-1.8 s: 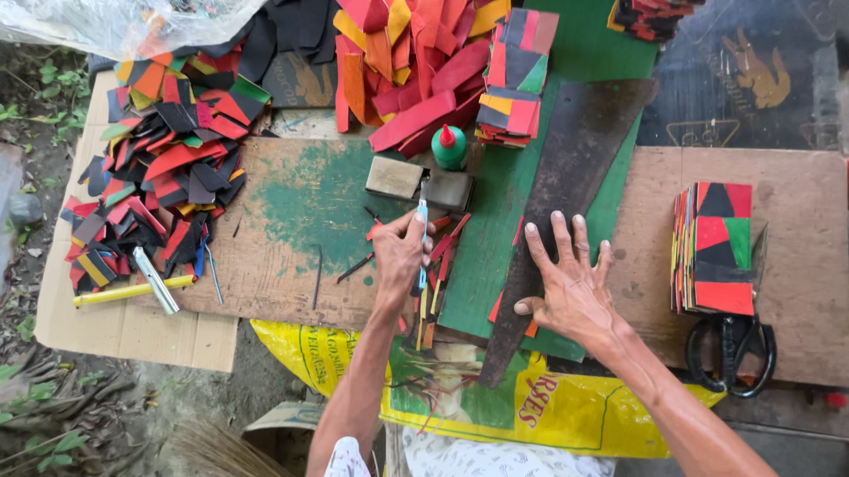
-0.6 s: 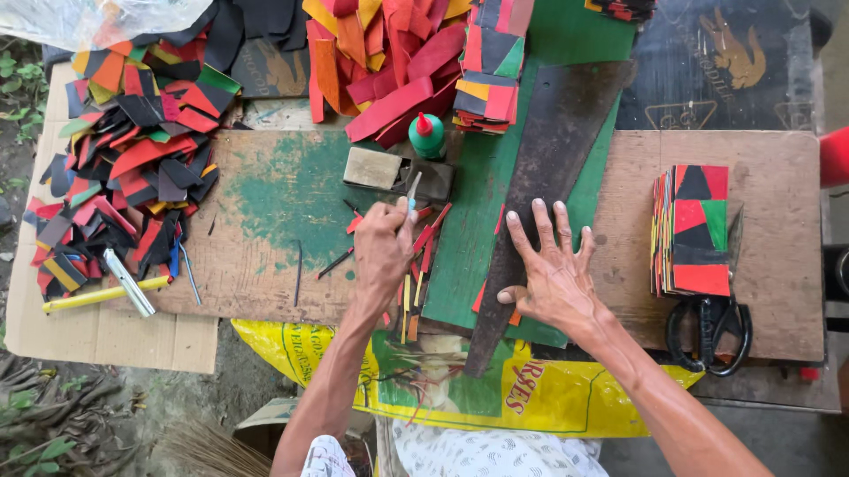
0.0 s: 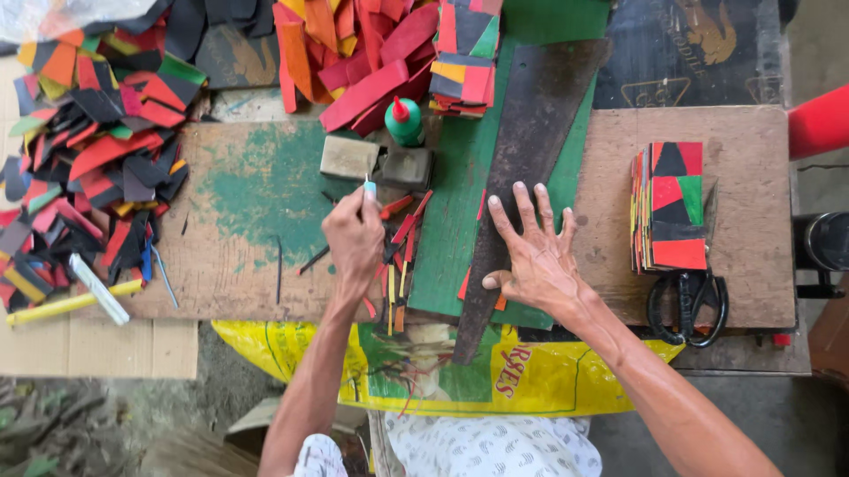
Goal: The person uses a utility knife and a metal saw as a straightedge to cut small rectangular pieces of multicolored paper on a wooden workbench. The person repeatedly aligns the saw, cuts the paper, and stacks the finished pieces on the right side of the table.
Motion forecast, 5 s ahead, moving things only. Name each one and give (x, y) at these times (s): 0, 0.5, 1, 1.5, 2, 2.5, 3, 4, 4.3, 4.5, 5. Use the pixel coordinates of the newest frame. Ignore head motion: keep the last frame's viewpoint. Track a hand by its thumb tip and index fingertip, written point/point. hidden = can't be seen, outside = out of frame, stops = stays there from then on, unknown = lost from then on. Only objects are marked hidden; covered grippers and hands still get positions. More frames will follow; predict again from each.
light blue utility knife: (370, 192) (481, 213) (484, 214) (483, 224) (473, 285) (472, 294) (466, 322) (485, 213) (485, 216) (484, 222) (474, 284)
left hand: (369, 189)/(372, 200) (483, 219)/(483, 210) (483, 219)/(485, 218) (484, 233)/(484, 235) (473, 294)/(474, 285) (471, 307)/(472, 297) (466, 337)/(466, 322) (484, 220)/(486, 211) (486, 227)/(486, 232) (484, 237)/(485, 238) (473, 296)/(475, 292)

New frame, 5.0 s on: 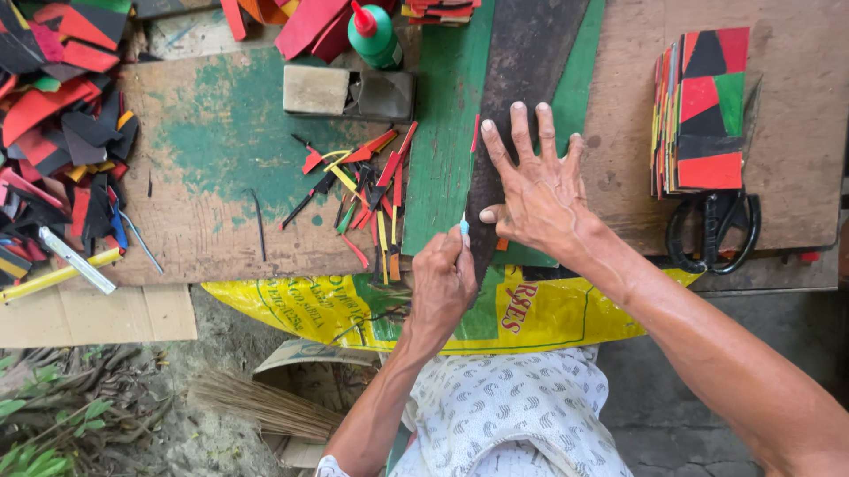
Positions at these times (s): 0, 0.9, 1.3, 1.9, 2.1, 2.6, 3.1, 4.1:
light blue utility knife: (464, 228) (459, 256) (445, 286) (472, 139) (473, 143) (469, 185) (460, 240) (402, 259)
left hand: (464, 241)/(466, 236) (460, 280)/(458, 263) (448, 295)/(450, 297) (474, 147)/(474, 145) (475, 152)/(475, 154) (471, 198)/(471, 197) (458, 256)/(462, 247) (413, 274)/(424, 270)
right hand: (488, 223)/(487, 123) (477, 231)/(487, 126) (472, 230)/(487, 126) (483, 224)/(488, 124) (484, 224)/(486, 126) (490, 222)/(487, 123) (475, 229)/(487, 127) (480, 229)/(485, 127)

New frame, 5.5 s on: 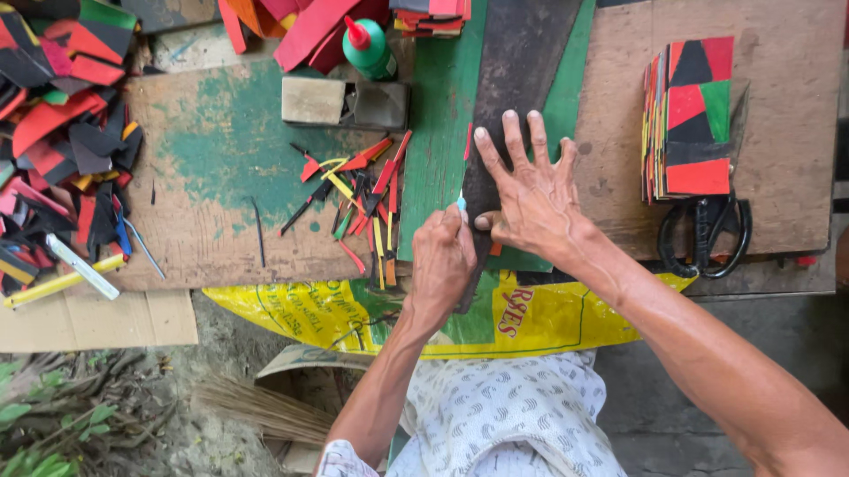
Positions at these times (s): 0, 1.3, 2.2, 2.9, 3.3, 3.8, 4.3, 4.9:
light blue utility knife: (462, 204) (441, 254) (454, 168) (465, 153) (466, 147) (464, 171) (397, 219) (458, 159)
left hand: (463, 224)/(463, 220) (453, 250)/(443, 243) (453, 183)/(459, 173) (467, 164)/(474, 159) (468, 158)/(470, 163) (464, 188)/(464, 195) (414, 232)/(418, 235) (472, 162)/(465, 150)

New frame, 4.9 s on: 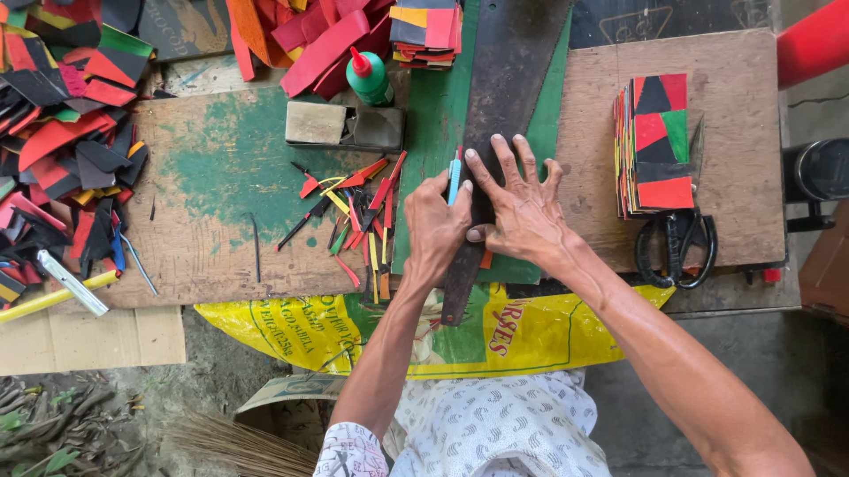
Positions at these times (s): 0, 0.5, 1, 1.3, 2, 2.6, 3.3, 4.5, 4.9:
light blue utility knife: (454, 179) (443, 163) (413, 293) (374, 288) (386, 275) (419, 276) (428, 284) (400, 274) (356, 266)
metal saw blade: (499, 126) (500, 124) (500, 121) (470, 121) (484, 110) (503, 100) (509, 122) (497, 114) (471, 132)
multicolored patchwork card with orange corner: hidden hidden (467, 255) (467, 255) (539, 229) (670, 145) stops
multicolored patchwork card with yellow stripe: (426, 23) (426, 23) (426, 23) (426, 23) (426, 23) (426, 23) outside (526, 215) (434, 257)
thin red offcut strip: (459, 155) (456, 157) (439, 185) (439, 185) (439, 185) (439, 185) (439, 185) hidden hidden
left hand: (467, 180)/(459, 172) (452, 167)/(446, 182) (436, 288)/(428, 294) (397, 282)/(392, 279) (410, 271)/(405, 263) (437, 276)/(433, 269) (445, 282)/(445, 283) (418, 276)/(422, 276) (380, 271)/(386, 265)
right hand: (473, 240)/(471, 154) (473, 239)/(472, 153) (467, 232)/(472, 151) (491, 181)/(516, 126) (566, 190)/(601, 142) (701, 67)/(739, 17) (455, 30)/outside (555, 257)/(545, 238) (465, 273)/(451, 262)

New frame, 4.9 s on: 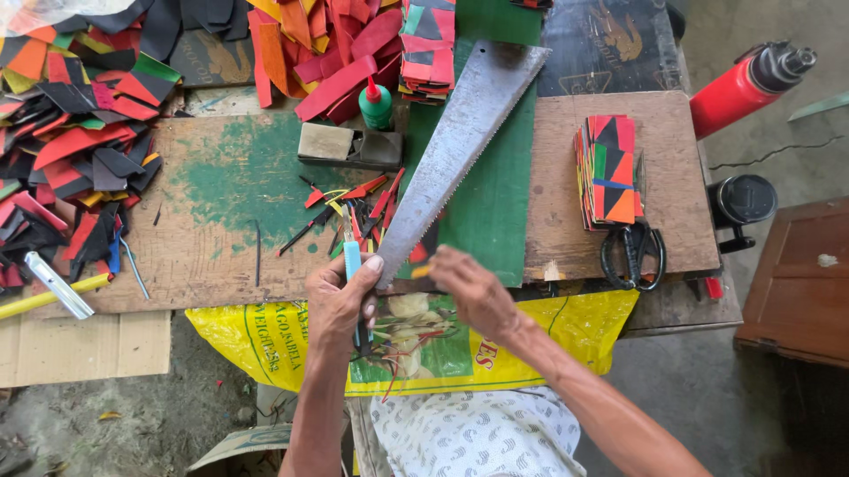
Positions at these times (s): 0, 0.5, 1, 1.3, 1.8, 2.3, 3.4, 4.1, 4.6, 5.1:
light blue utility knife: (353, 261) (349, 266) (346, 264) (345, 264) (348, 266) (406, 330) (416, 308) stops
metal saw blade: (458, 143) (453, 143) (453, 141) (450, 138) (451, 137) (467, 161) (464, 163) stops
multicolored patchwork card with yellow stripe: (424, 254) (472, 231) (470, 236) (453, 233) (446, 229) (426, 222) stops
left hand: (376, 265)/(380, 263) (370, 264)/(376, 264) (366, 263)/(371, 261) (367, 262)/(371, 262) (369, 265)/(376, 266) (424, 321)/(428, 321) (432, 299)/(433, 300) stops
right hand: (449, 279)/(437, 267) (477, 286)/(471, 267) (473, 293)/(481, 250) (449, 292)/(464, 247) (435, 290)/(454, 243) (470, 233)/(483, 203) (447, 224)/(454, 188) stops

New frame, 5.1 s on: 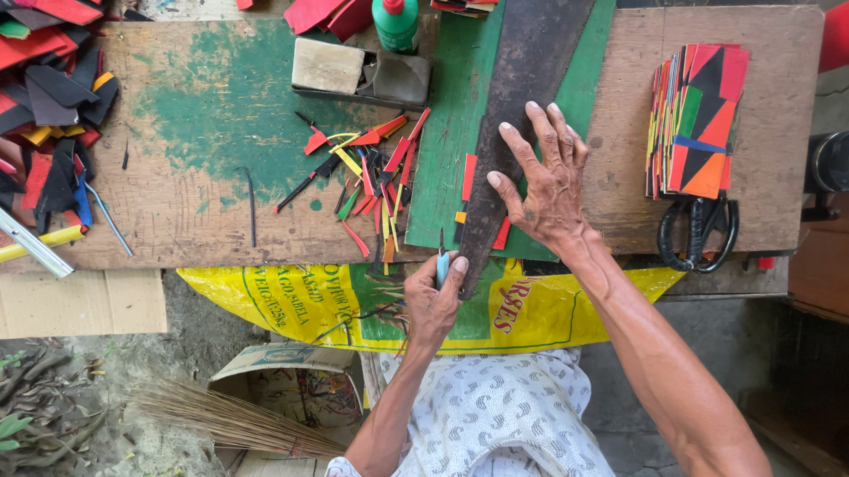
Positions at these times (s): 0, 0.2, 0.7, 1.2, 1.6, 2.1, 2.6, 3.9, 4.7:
light blue utility knife: (442, 269) (441, 269) (442, 270) (378, 265) (372, 171) (376, 159) (377, 111) (476, 149) (474, 158)
metal saw blade: (521, 97) (522, 96) (522, 101) (530, 85) (532, 74) (527, 88) (527, 83) (526, 85) (523, 95)
left hand: (462, 260)/(461, 257) (461, 260)/(462, 259) (462, 262)/(461, 258) (391, 257)/(397, 252) (368, 130)/(390, 128) (371, 130)/(386, 158) (383, 133)/(381, 150) (478, 153)/(477, 153) (476, 168)/(476, 166)
right hand: (492, 177)/(505, 128) (492, 177)/(504, 128) (493, 179)/(503, 131) (481, 227)/(498, 122) (475, 234)/(490, 118) (475, 238)/(491, 125) (472, 238)/(491, 127) (485, 225)/(490, 131) (487, 232)/(488, 132)

